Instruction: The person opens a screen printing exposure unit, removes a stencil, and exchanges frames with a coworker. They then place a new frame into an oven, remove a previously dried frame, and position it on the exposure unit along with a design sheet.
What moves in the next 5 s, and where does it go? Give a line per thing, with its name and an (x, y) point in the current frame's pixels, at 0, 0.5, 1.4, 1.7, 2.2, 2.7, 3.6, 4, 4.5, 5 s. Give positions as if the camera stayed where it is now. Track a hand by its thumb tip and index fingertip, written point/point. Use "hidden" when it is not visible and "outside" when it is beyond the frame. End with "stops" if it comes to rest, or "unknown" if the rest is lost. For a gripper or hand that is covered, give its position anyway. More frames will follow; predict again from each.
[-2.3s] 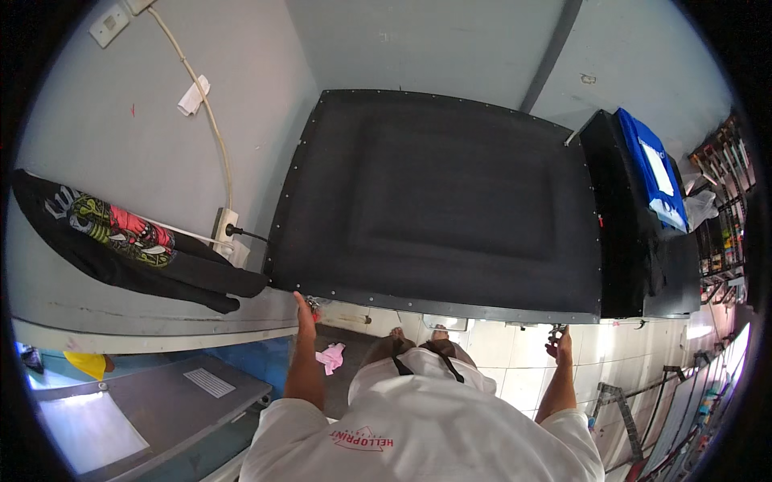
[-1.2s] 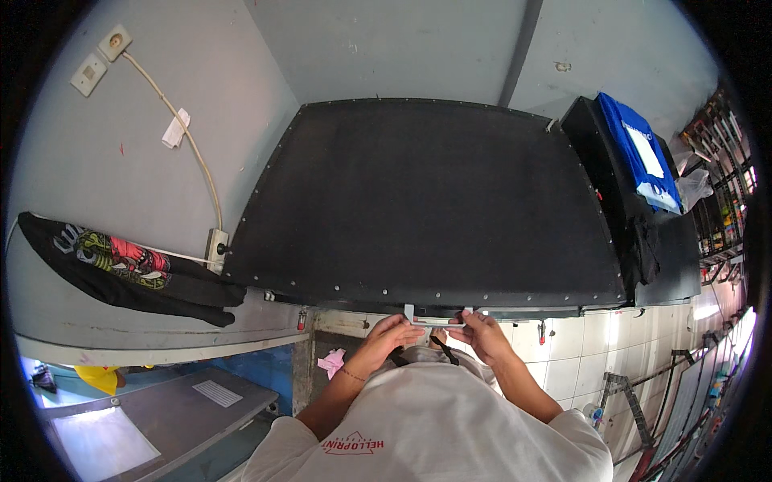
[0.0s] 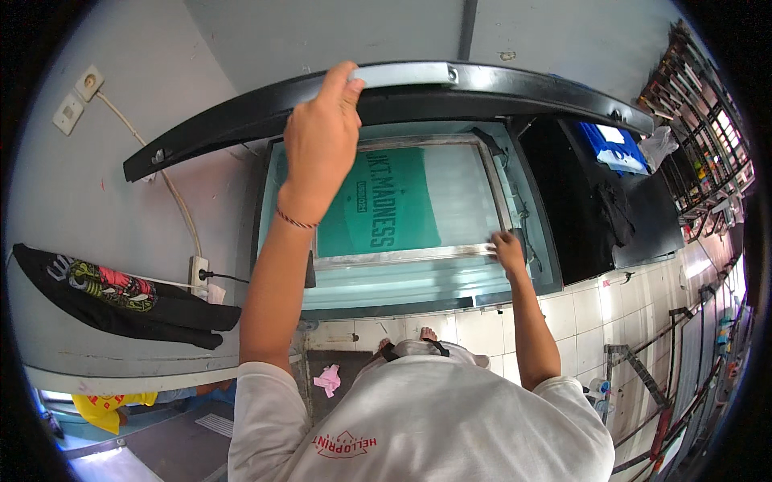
black exposure unit lid: (398, 102) (405, 81) (386, 88) stops
black rubber corner pad: (516, 241) (517, 246) (531, 258) (536, 262) stops
black rubber corner pad: (310, 271) (310, 271) (310, 271) (305, 266) (280, 282) stops
black rubber corner pad: hidden (310, 151) (310, 151) (310, 151) (310, 151) (298, 157) (286, 164) stops
black rubber corner pad: (486, 140) (486, 140) (486, 140) (486, 140) (486, 140) (486, 140) (483, 142) (506, 157) stops
left hand: (360, 84)/(355, 75) (360, 30)/(334, 16) (289, 291)/(281, 298) (301, 283)/(294, 291) (280, 246)/(265, 243) (282, 167)/(290, 169) (287, 250)/(291, 251) (290, 226)/(285, 228) (296, 220)/(296, 225) (251, 251)/(262, 240)
right hand: (492, 234)/(489, 237) (521, 263)/(519, 266) (547, 274)/(543, 281) (553, 281)/(549, 287) (557, 292)/(567, 299) (564, 273)/(574, 272) (489, 158)/(499, 160) (509, 183)/(520, 186) (508, 195)/(510, 198) (576, 227)/(562, 233)

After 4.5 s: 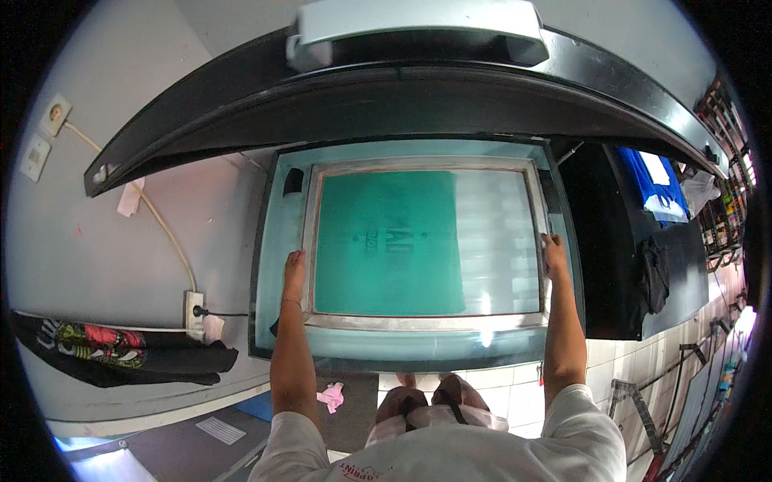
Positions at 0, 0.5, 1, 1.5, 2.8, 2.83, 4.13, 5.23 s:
red screen frame with green emulsion: (425, 243) (424, 263) (433, 300) (426, 273) (421, 267) stops
white printed design sheet: (392, 241) (392, 241) (392, 241) (392, 241) (394, 274) (393, 274) (387, 284) (522, 353)
left hand: (301, 250)/(302, 252) (246, 298)/(259, 281) (254, 267)/(282, 270) (310, 257)/(307, 257) (384, 351)/(368, 335) (384, 351)/(368, 335) (383, 349)/(366, 333) (429, 294)/(431, 288)
right hand: (543, 236)/(544, 237) (617, 306)/(600, 307) (623, 297)/(599, 279) (543, 269)/(541, 262) (398, 212)/(412, 214) (396, 215)/(411, 215) (410, 256)/(419, 255) (579, 349)/(572, 345)

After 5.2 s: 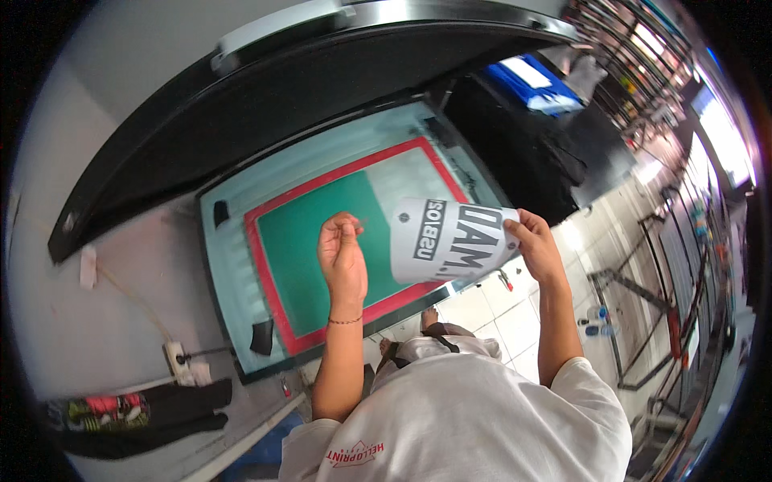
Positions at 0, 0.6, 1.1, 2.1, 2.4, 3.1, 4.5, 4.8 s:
white printed design sheet: (456, 241) (585, 294) (617, 275) (589, 158) (588, 150) stops
small piece of clear tape: (357, 228) (507, 208) (490, 208) (504, 206) stops
left hand: (356, 224)/(356, 219) (505, 209)/(509, 207) (484, 212)/(494, 204) (341, 315)/(337, 310) (344, 282)/(339, 279) (418, 312)/(413, 302) (412, 308)/(410, 301) (410, 308)/(409, 301)
right hand: (509, 224)/(503, 226) (620, 292)/(617, 289) (642, 257)/(646, 258) (616, 166)/(614, 170) (510, 161)/(504, 153) (370, 236)/(367, 224) (374, 230)/(362, 228) (370, 233)/(362, 231)

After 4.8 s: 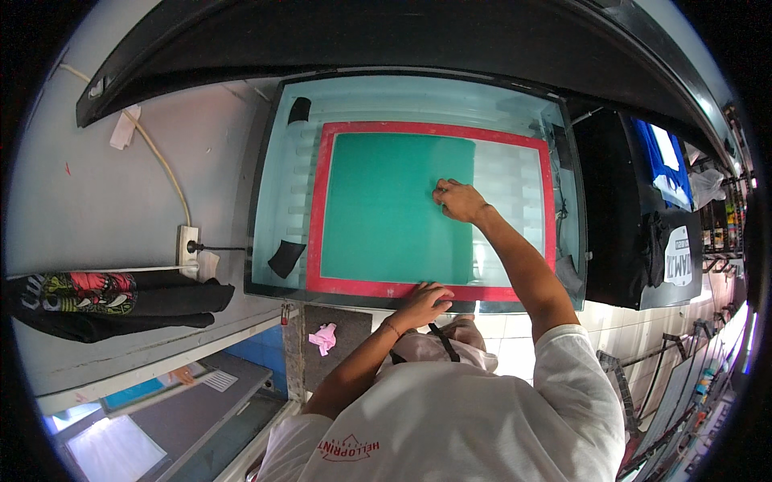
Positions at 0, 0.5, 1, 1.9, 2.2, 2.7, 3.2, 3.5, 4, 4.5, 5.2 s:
red screen frame with green emulsion: (434, 210) (434, 210) (434, 210) (428, 206) (426, 225) (304, 359) (263, 405) (236, 428) (236, 428) (236, 428) hidden
small piece of clear tape: (437, 193) (505, 202) (574, 268) hidden hidden hidden hidden hidden hidden hidden hidden
metal screen frame with blue emulsion: hidden (290, 431) (290, 431) (290, 431) (290, 431) (290, 431) (284, 442) (282, 426) (296, 437) outside outside
left hand: (448, 305)/(450, 296) (441, 300)/(442, 293) (441, 307)/(438, 303) (306, 264)/(298, 265) (310, 328)/(305, 326) (334, 413)/(338, 405) (311, 467)/(310, 468) (299, 445)/(301, 451) (317, 456)/(321, 459) outside outside
right hand: (448, 208)/(441, 201) (503, 203)/(505, 198) (572, 270)/(578, 269) (544, 201)/(545, 201) (581, 210)/(570, 213) (431, 338)/(435, 307) (260, 411)/(268, 373) (233, 481)/(199, 448) outside outside (449, 460)/(447, 455)

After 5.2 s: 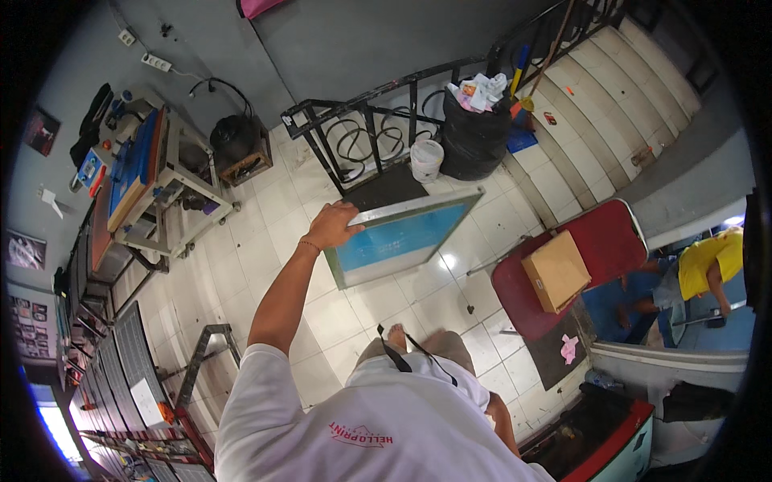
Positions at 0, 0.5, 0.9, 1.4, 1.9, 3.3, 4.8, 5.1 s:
metal screen frame with blue emulsion: (401, 239) (373, 155) (370, 152) (370, 150) (356, 155) hidden hidden hidden
left hand: (360, 228)/(354, 219) (333, 157)/(329, 151) (331, 150)/(327, 147) (329, 151)/(327, 137) (324, 258)/(317, 258) outside outside outside
right hand: (476, 398)/(476, 396) (496, 313)/(495, 312) (448, 299)/(452, 304) (418, 309)/(422, 313) (346, 368)/(345, 375) outside outside outside

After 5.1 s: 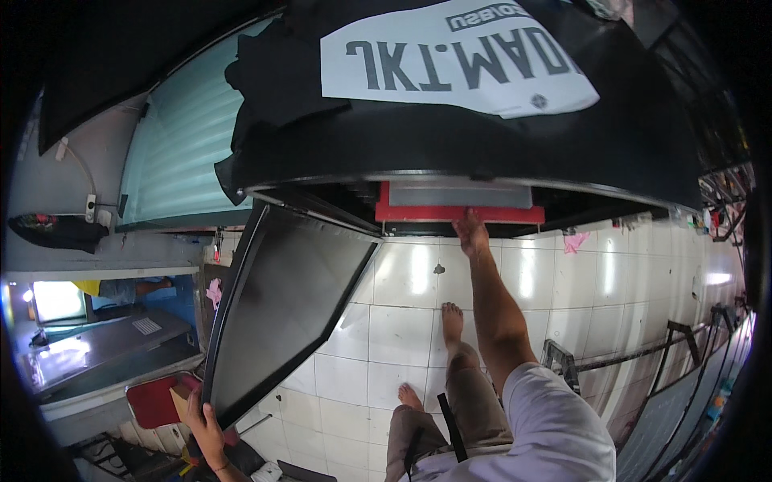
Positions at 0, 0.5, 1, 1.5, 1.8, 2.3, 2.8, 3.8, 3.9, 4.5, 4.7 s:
black drying oven door: (289, 307) (276, 335) (304, 382) (412, 372) (467, 294) (486, 230) (480, 242) hidden hidden hidden hidden
red screen frame half coated green: (458, 202) (467, 257) (498, 439) (563, 439) (581, 421) (591, 412) (573, 419) (131, 285) (128, 278) (175, 147) (188, 140)
left hand: (206, 403)/(198, 389) (204, 383)/(200, 369) (256, 408)/(252, 393) (455, 414)/(437, 373) (509, 266)/(492, 245) (522, 153)/(493, 146) (508, 180)/(504, 169) (142, 327)/(159, 321) (136, 323)/(152, 316) (131, 190)/(141, 196) (142, 181)/(149, 186)
right hand: (471, 209)/(468, 207) (470, 352)/(471, 344) outside (597, 447)/(602, 442) (606, 428)/(614, 423) (612, 421)/(621, 420) (600, 430)/(612, 426) (66, 222)/(103, 211) (75, 202)/(113, 195) (251, 74)/(278, 79) (272, 78)/(290, 84)

